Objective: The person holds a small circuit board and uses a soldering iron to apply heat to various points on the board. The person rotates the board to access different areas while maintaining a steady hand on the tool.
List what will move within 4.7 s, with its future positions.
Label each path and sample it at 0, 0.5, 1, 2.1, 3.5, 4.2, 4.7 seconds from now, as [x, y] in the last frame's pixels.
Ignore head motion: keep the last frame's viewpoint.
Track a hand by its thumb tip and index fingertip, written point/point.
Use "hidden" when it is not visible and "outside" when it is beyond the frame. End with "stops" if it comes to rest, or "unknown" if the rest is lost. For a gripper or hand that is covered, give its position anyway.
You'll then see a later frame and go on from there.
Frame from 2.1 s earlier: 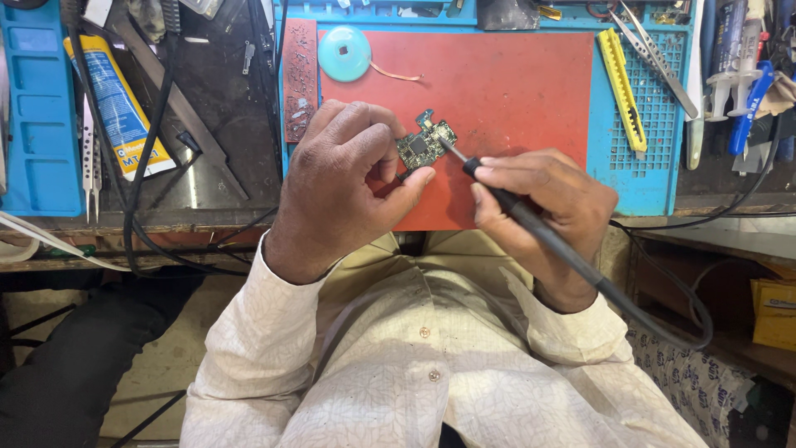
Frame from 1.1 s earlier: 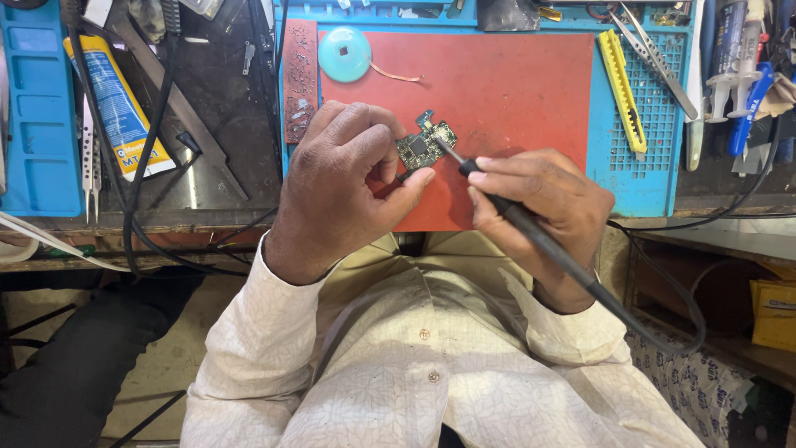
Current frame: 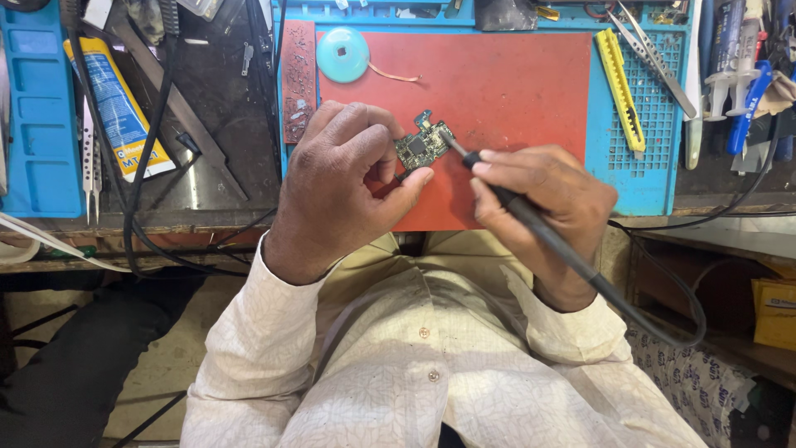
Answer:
black corded soldering iron: [522, 210] [518, 212] [516, 212] [517, 209] [521, 213] [616, 183] [620, 182]
right hand: [476, 192]/[482, 167] [478, 187]/[484, 162] [474, 189]/[479, 162] [473, 187]/[479, 162] [479, 188]/[486, 165] [599, 166]/[587, 163] [607, 164]/[593, 161]

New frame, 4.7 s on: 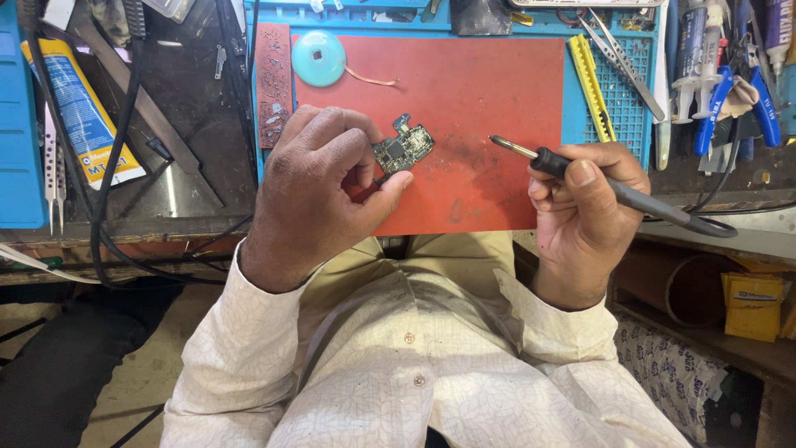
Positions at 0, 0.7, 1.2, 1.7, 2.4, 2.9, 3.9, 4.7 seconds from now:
black corded soldering iron: [596, 183] [519, 217] [507, 216] [509, 215] [591, 182] [597, 173] [558, 218] [558, 214]
left hand: [400, 183]/[351, 188] [402, 180]/[352, 185] [405, 181]/[355, 183] [401, 180]/[353, 185] [389, 179]/[375, 152] [361, 160]/[393, 150] [372, 161]/[404, 113] [384, 162]/[404, 115]
right hand: [582, 166]/[570, 163] [483, 205]/[489, 186] [470, 199]/[472, 178] [467, 198]/[466, 178] [572, 176]/[571, 154] [594, 161]/[573, 158] [488, 190]/[496, 179] [483, 188]/[493, 178]

